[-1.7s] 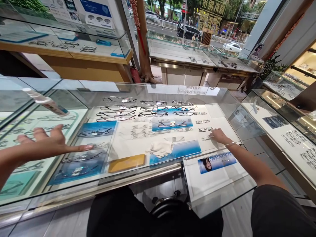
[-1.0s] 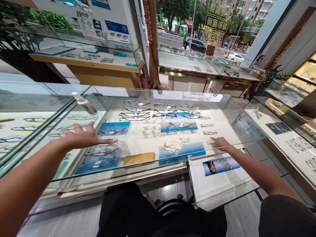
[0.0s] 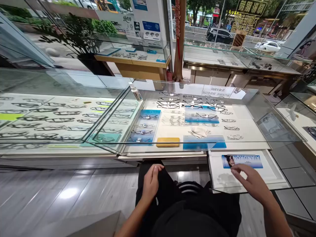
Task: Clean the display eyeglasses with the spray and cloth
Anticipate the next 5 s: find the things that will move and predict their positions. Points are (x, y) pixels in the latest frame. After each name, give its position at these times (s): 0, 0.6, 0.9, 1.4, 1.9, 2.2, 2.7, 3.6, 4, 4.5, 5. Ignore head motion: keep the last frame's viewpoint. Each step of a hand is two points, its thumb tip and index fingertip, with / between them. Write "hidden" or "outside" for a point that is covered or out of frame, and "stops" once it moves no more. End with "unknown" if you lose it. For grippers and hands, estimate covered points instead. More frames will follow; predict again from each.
white cleaning cloth: (199, 133) (199, 133) (199, 133) (200, 129) (166, 116) (132, 118) (144, 116) (165, 121) (129, 118) (159, 134) (114, 119)
white counter drawer: (163, 157) (166, 156) (165, 164) (164, 167) stops
left hand: (157, 163)/(157, 166) (171, 153)/(170, 157) (174, 174)/(172, 178) (193, 131)/(195, 127) (160, 107)/(162, 113) (132, 111)/(130, 113) (145, 116)/(141, 109) (174, 134)/(169, 118) (144, 123)/(132, 113) (169, 145)/(165, 127) (130, 121)/(111, 114)
right hand: (233, 167)/(231, 170) (239, 160)/(237, 162) (240, 159)/(238, 161) (239, 159)/(237, 162) (235, 162)/(234, 163) (235, 162)/(233, 163) (235, 163)/(233, 163) (235, 166)/(232, 166) (235, 166)/(232, 167) (211, 126)/(210, 126) (206, 120)/(204, 119)

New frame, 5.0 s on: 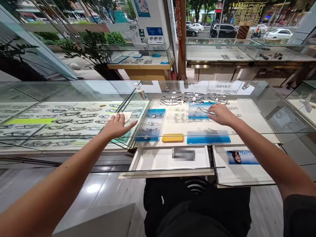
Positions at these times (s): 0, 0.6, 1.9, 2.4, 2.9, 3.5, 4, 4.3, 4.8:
white cleaning cloth: (123, 118) (155, 116) (146, 138) (147, 132) (150, 122) stops
thin-framed eyeglasses with tag: (207, 111) (210, 139) (207, 136) stops
dark-framed eyeglasses: (218, 102) (218, 102) (217, 102) (212, 112) (234, 151) (218, 126) (216, 126) (216, 126) (215, 123)
left hand: (138, 119)/(121, 114) (167, 124)/(156, 111) (154, 155)/(148, 132) (155, 144)/(150, 128) (153, 131)/(153, 118) stops
right hand: (208, 115)/(207, 115) (211, 143)/(210, 142) (220, 101)/(219, 103) (217, 111)/(218, 114) (239, 150)/(238, 153) (221, 124)/(222, 127) (218, 125)/(218, 127) (218, 124)/(217, 125) (226, 143)/(225, 139)

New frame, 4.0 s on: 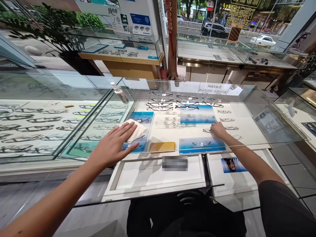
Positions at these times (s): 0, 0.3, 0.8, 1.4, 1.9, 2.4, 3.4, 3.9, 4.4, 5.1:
dark-framed eyeglasses: (212, 101) (212, 101) (212, 101) (210, 100) (210, 105) (209, 111) (208, 120) stops
right hand: (211, 129)/(211, 131) (212, 128)/(210, 129) (221, 151)/(219, 145) (213, 103)/(212, 108) (214, 109)/(211, 109) unknown

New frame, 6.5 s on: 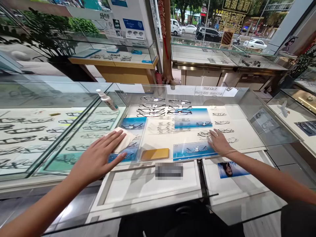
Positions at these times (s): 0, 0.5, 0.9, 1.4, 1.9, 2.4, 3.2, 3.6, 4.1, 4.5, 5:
white cleaning cloth: (122, 139) (121, 140) (121, 141) (123, 139) (125, 137) stops
thin metal eyeglasses: (211, 134) (202, 114) stops
black-framed eyeglasses: (180, 111) (180, 111) (180, 111) (180, 111) (180, 111) (180, 111) (180, 175) (187, 153) (183, 133) stops
left hand: (125, 152)/(126, 133) (122, 155)/(126, 134) (121, 156)/(125, 135) (125, 153)/(127, 133) (129, 149)/(130, 131) (132, 148)/(131, 131) stops
right hand: (208, 140)/(208, 134) (201, 118)/(202, 115) (200, 116)/(201, 117) (200, 123)/(202, 126) (211, 147)/(211, 141) (185, 110)/(186, 111) (191, 168)/(192, 171) (196, 156)/(194, 156) (189, 131)/(188, 131) (186, 135)/(188, 135) (186, 160)/(186, 153)

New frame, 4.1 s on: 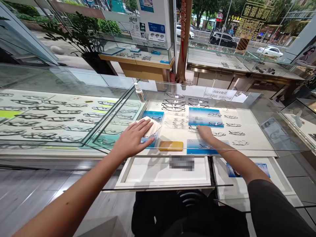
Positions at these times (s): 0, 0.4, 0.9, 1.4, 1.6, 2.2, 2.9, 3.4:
bunch of dark eyeglasses: (198, 102) (198, 102) (198, 102) (198, 102) (198, 102) (197, 101) (205, 172) (197, 144)
right hand: (200, 129)/(199, 130) (197, 133)/(198, 133) (197, 156)/(197, 149) (206, 112)/(207, 117) (201, 105)/(200, 104) (202, 103)/(200, 105) (216, 171)/(214, 176) (202, 146)/(201, 147)

